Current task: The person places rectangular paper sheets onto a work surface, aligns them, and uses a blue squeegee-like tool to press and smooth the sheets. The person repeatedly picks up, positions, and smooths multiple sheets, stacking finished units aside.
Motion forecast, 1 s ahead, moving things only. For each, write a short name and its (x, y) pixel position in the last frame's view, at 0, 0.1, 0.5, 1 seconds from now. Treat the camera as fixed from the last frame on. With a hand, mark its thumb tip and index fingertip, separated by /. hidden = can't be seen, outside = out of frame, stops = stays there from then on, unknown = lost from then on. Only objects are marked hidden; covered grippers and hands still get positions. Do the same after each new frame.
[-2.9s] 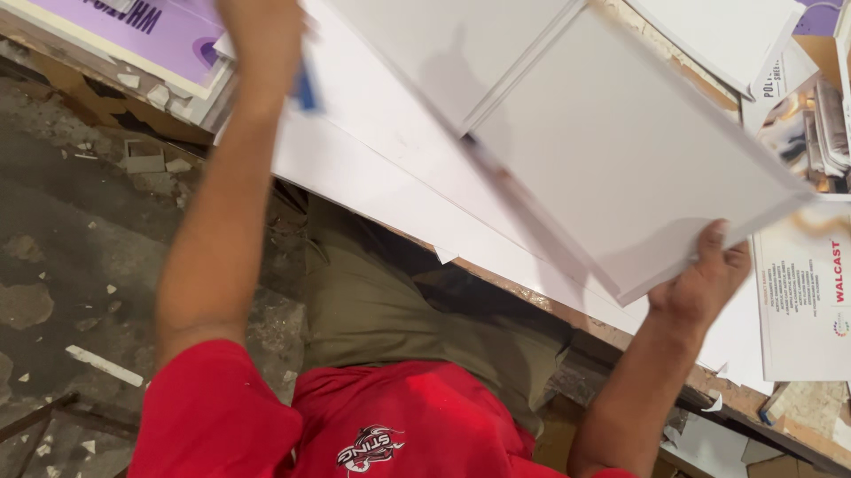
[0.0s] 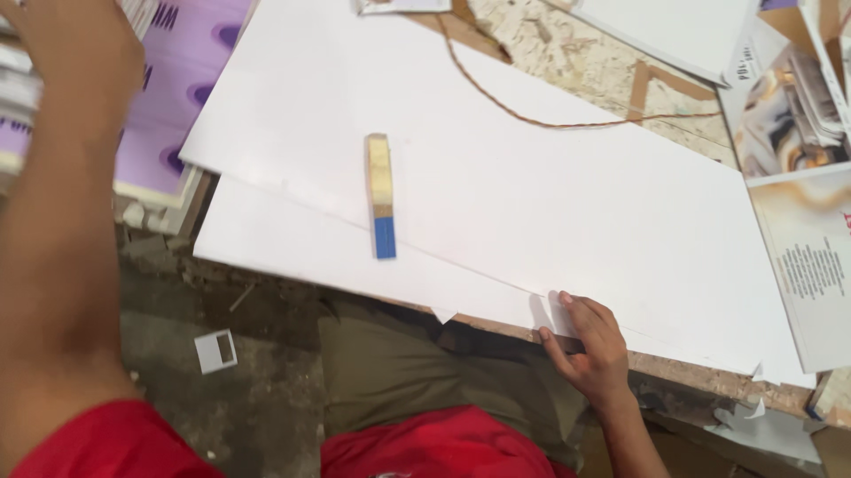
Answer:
right hand: (545, 325)/(566, 293) (548, 325)/(570, 291) (544, 321)/(565, 287) (681, 414)/(611, 358)

